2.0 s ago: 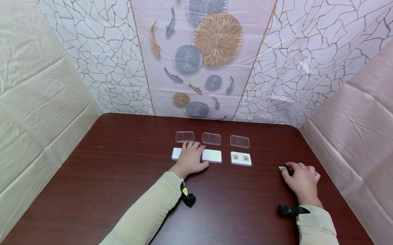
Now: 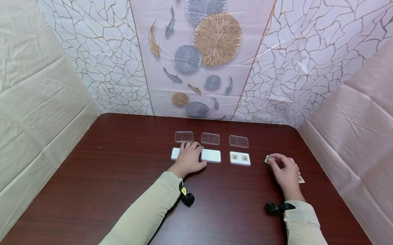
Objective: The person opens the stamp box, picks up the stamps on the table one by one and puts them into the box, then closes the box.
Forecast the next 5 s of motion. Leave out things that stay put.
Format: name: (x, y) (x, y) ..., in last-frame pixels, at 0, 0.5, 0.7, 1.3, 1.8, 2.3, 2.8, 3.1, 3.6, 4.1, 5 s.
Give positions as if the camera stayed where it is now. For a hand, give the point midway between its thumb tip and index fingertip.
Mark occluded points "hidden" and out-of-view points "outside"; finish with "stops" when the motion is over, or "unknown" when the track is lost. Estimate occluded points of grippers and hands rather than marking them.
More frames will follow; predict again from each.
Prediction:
green stamp: (269, 160) (236, 153) (225, 152) (209, 154) (206, 154) stops
right hand: (273, 157) (241, 149) (230, 148) (212, 150) (209, 150) (209, 147) (233, 147) (259, 151) (292, 162) (298, 167) (300, 166)

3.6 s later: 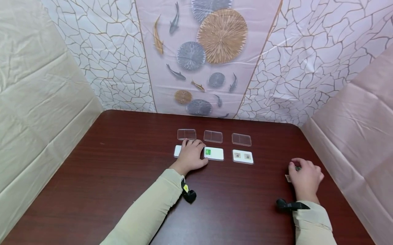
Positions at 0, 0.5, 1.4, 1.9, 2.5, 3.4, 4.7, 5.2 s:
green stamp: (298, 168) (297, 168) (299, 167) (295, 161) (266, 154) (229, 150) (218, 152) (217, 153)
right hand: (295, 161) (301, 166) (303, 165) (301, 157) (272, 150) (234, 147) (221, 149) (226, 148)

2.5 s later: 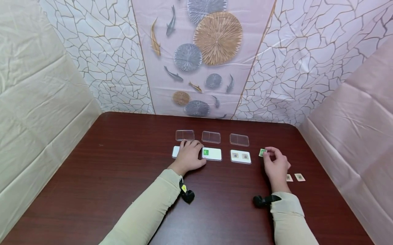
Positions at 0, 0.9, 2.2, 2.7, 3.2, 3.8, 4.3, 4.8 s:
green stamp: (263, 153) (226, 150) (216, 152) stops
left hand: (208, 152) (208, 152) (208, 152) (204, 151) (189, 151) (183, 151) stops
right hand: (269, 150) (231, 147) (219, 149) (224, 149) (241, 153) (282, 167) (288, 173) (291, 172)

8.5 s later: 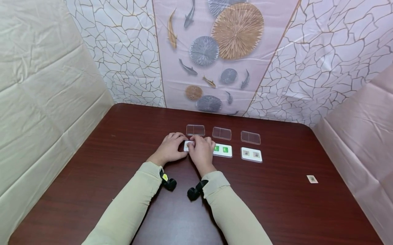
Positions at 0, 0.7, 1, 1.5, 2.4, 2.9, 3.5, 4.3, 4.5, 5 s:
beige stamp: (313, 179) (313, 179) (313, 179) (312, 178) (305, 169) (255, 153) (205, 146) (198, 146) (197, 146) hidden
right hand: (194, 140) (245, 146) (287, 158) (317, 177) (308, 165) (258, 150) (210, 143) (203, 143) (200, 143) (195, 147)

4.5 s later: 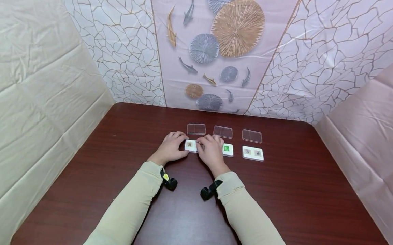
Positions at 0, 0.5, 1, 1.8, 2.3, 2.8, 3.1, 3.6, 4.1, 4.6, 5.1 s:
clear plastic lid: (196, 129) (196, 129) (196, 129) (196, 129) (196, 129) (195, 130) (196, 132) (196, 140) (195, 145) stops
right hand: (201, 143) (196, 146) (194, 146) (195, 146) (202, 130) (202, 131) (203, 133) (203, 140) (203, 144) stops

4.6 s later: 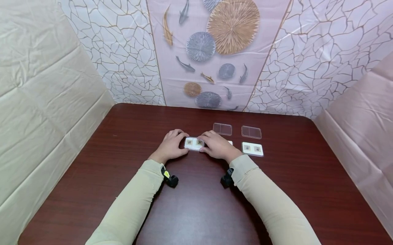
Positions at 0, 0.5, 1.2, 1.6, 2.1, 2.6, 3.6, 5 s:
clear plastic lid: (222, 129) (222, 129) (222, 129) (222, 129) (222, 130) (223, 135) (223, 146) (223, 147)
left hand: (193, 142) (193, 142) (193, 142) (194, 141) (204, 142) (211, 143) (219, 146) (226, 143)
right hand: (202, 143) (202, 144) (203, 145) (220, 128) (228, 130) (231, 137) (230, 148) (255, 132)

